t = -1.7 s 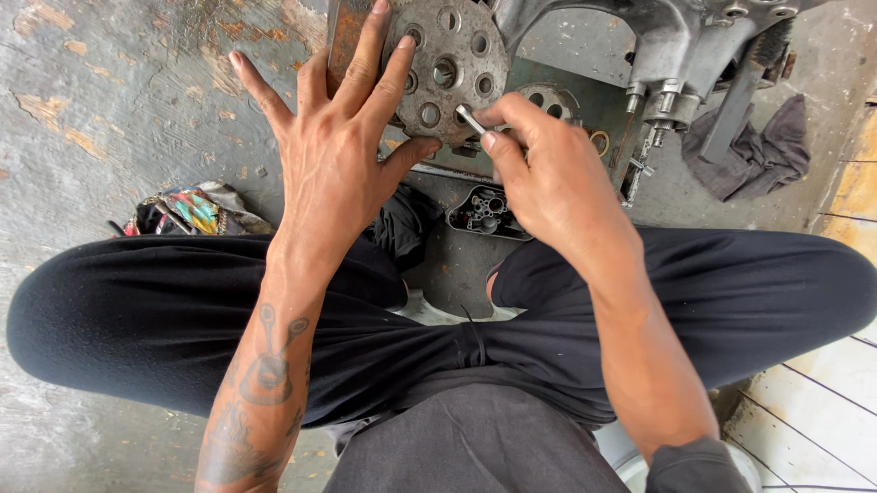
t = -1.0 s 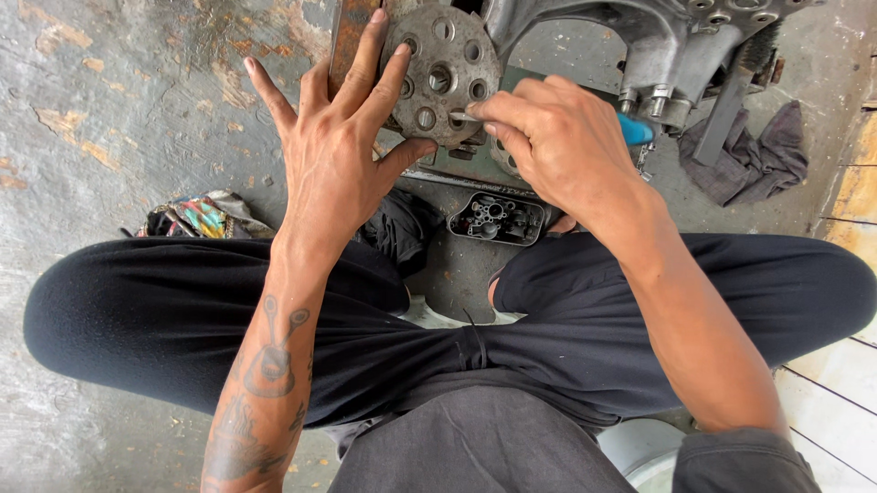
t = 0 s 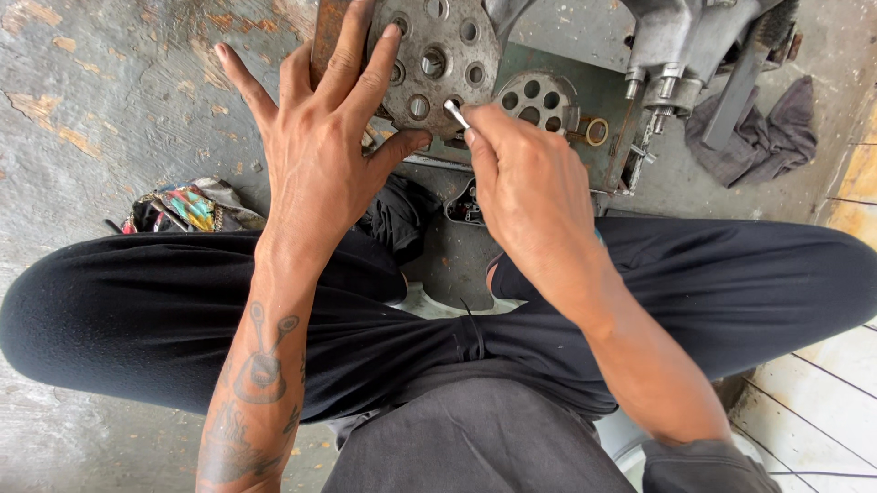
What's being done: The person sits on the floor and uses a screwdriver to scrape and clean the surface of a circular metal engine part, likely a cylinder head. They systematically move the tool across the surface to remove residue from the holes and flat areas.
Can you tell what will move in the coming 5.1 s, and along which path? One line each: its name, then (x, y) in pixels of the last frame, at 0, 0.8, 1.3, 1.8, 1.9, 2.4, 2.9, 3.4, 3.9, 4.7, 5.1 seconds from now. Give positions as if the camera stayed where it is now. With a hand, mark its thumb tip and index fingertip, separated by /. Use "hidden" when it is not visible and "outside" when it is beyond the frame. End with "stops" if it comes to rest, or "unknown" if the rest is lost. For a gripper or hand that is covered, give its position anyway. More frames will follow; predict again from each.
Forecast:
blue-handled screwdriver: (510, 164) (524, 155) (526, 151) (518, 148) (529, 142) (533, 118) (531, 110) (523, 175) (524, 177) (543, 131) (553, 136)
left hand: (432, 134)/(395, 29) (427, 135)/(395, 30) (430, 132)/(397, 26) (425, 143)/(405, 12) (444, 147)/(417, 23) (467, 151)/(395, 28) (434, 158)/(429, 48) (415, 156)/(407, 46) (419, 158)/(407, 53) (415, 155)/(407, 49) (411, 153)/(405, 48)
right hand: (477, 133)/(470, 137) (479, 127)/(470, 104) (507, 125)/(491, 101) (482, 125)/(498, 73) (491, 112)/(499, 64) (493, 81)/(500, 28) (498, 81)/(498, 36) (511, 130)/(503, 141) (507, 130)/(503, 132) (499, 110)/(517, 124) (505, 118)/(516, 125)

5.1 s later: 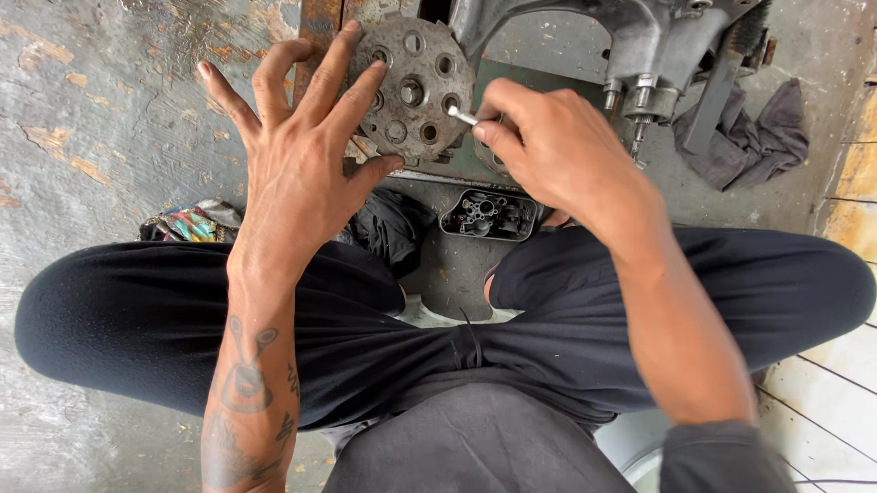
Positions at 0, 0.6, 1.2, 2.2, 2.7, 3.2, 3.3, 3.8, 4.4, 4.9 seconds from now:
blue-handled screwdriver: (528, 147) (487, 210) (503, 187) (486, 203) (518, 139) (512, 154) (489, 190) (483, 218) (505, 171) (550, 146)
left hand: (393, 168)/(380, 72) (404, 170)/(384, 82) (399, 172)/(381, 81) (404, 167)/(387, 78) (405, 165)/(388, 75) (411, 162)/(399, 89) (412, 145)/(413, 118) (411, 137)/(395, 137) (417, 166)/(383, 55) (495, 231)/(461, 167)
right hand: (481, 132)/(492, 138) (463, 171)/(463, 166) (457, 145)/(478, 164) (446, 142)/(460, 169) (445, 143)/(488, 141) (479, 145)/(472, 148) (473, 174)/(466, 173) (443, 203)/(465, 217) (469, 118)/(466, 108) (586, 51)/(539, 59)

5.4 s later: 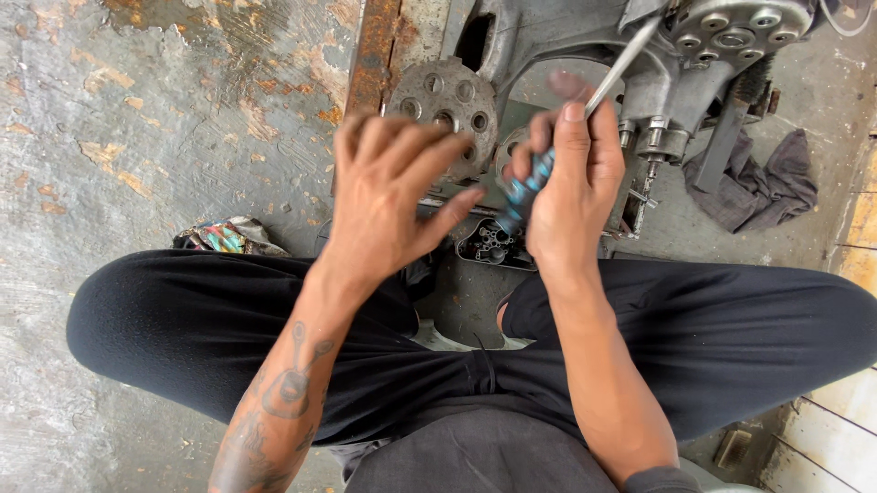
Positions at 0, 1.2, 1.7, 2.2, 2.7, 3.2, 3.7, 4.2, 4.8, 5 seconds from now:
blue-handled screwdriver: (570, 130) (527, 122) (519, 206) (513, 207) (505, 209) (494, 198) (501, 184) (565, 132) (531, 192) (521, 189)
round metal plate with holes and central hub: (444, 120) (441, 131) (442, 135) (443, 126) (442, 138) stops
left hand: (483, 194)/(467, 137) (460, 198)/(418, 99) (439, 206)/(425, 124) (437, 202)/(432, 91) (453, 208)/(437, 97) (446, 209)/(433, 104) (449, 201)/(437, 118) (445, 206)/(440, 119) (451, 201)/(432, 100) (453, 202)/(432, 100)
right hand: (571, 106)/(548, 87) (494, 111)/(494, 104) (510, 201)/(507, 175) (505, 191)/(503, 162) (504, 201)/(502, 150) (499, 183)/(483, 140) (500, 170)/(486, 129) (535, 128)/(493, 116) (515, 201)/(499, 151) (504, 191)/(485, 144)

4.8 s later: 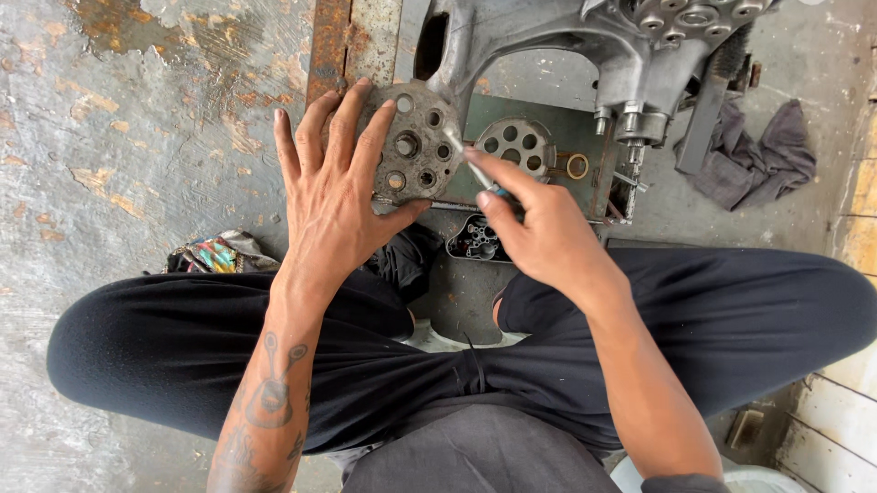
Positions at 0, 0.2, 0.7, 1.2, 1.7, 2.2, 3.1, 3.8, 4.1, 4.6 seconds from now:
blue-handled screwdriver: (499, 192) (489, 189) (482, 180) (479, 179) (507, 188) (509, 208) (492, 171) (490, 138) (462, 186) (456, 182)
left hand: (423, 205)/(390, 107) (425, 206)/(390, 107) (420, 208)/(395, 109) (415, 204)/(393, 111) (436, 202)/(386, 99) (434, 204)/(385, 96) (419, 208)/(377, 80) (436, 208)/(380, 93) (411, 218)/(381, 117) (407, 212)/(382, 115)
right hand: (484, 202)/(464, 152) (472, 193)/(450, 146) (465, 176)/(442, 137) (465, 162)/(442, 126) (491, 190)/(499, 132) (485, 204)/(479, 198) (462, 164)/(463, 166) (459, 135)/(464, 118) (450, 189)/(446, 144) (445, 166)/(433, 147)

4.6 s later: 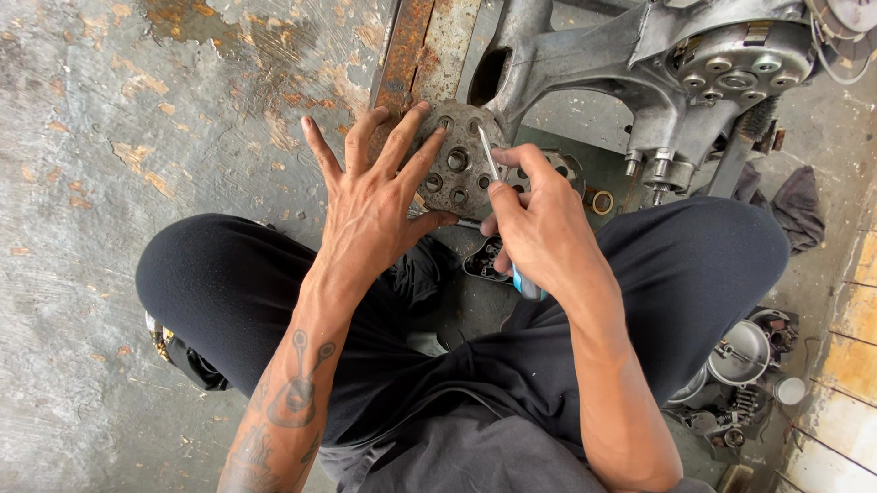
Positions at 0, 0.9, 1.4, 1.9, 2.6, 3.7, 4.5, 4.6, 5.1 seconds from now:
blue-handled screwdriver: (504, 201) (561, 153) (558, 182) (533, 170) (541, 162) (492, 183) (538, 154) (555, 168) (529, 173)
left hand: (447, 224)/(441, 132) (447, 228)/(446, 136) (447, 224)/(438, 121) (454, 223)/(445, 126) (464, 243)/(437, 124) (411, 186)/(427, 126) (427, 211)/(431, 120) (443, 224)/(433, 124) (448, 225)/(432, 111)
right hand: (498, 185)/(486, 166) (535, 148)/(504, 140) (524, 178)/(533, 184) (506, 168)/(513, 176) (518, 158)/(535, 118) (473, 161)/(460, 130) (516, 161)/(477, 130) (535, 176)/(514, 119) (503, 172)/(516, 183)

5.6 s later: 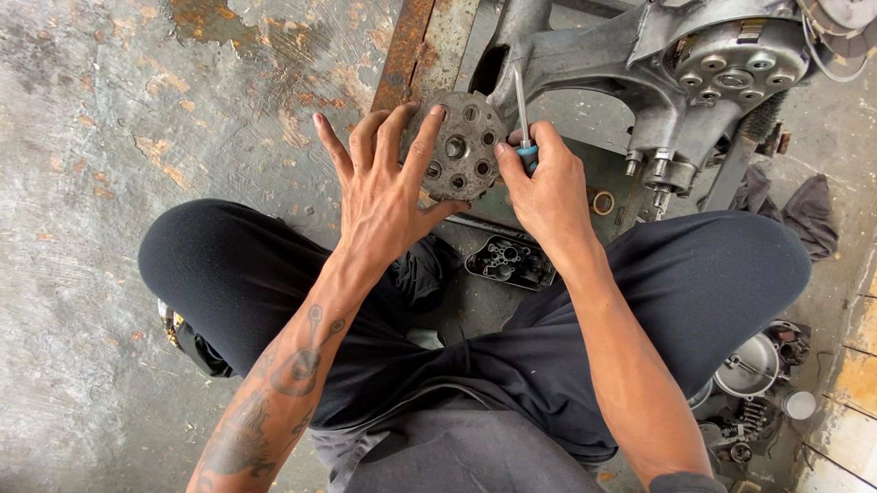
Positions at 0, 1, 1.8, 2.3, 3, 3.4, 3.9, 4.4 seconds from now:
blue-handled screwdriver: (526, 148) (530, 150) (470, 190) (472, 163) (461, 182) (457, 184) (465, 178) (527, 169)
left hand: (463, 209)/(437, 109) (458, 219)/(425, 114) (428, 197)/(403, 121) (408, 189)/(401, 115) (407, 184)/(400, 118) (403, 182)/(399, 119) (410, 184)/(399, 116) (436, 213)/(400, 117)
right hand: (501, 149)/(513, 154) (503, 146)/(523, 122) (451, 182)/(445, 140) (455, 153)/(434, 136) (452, 160)/(434, 131) (449, 158)/(434, 133) (449, 159)/(436, 126) (503, 161)/(503, 132)

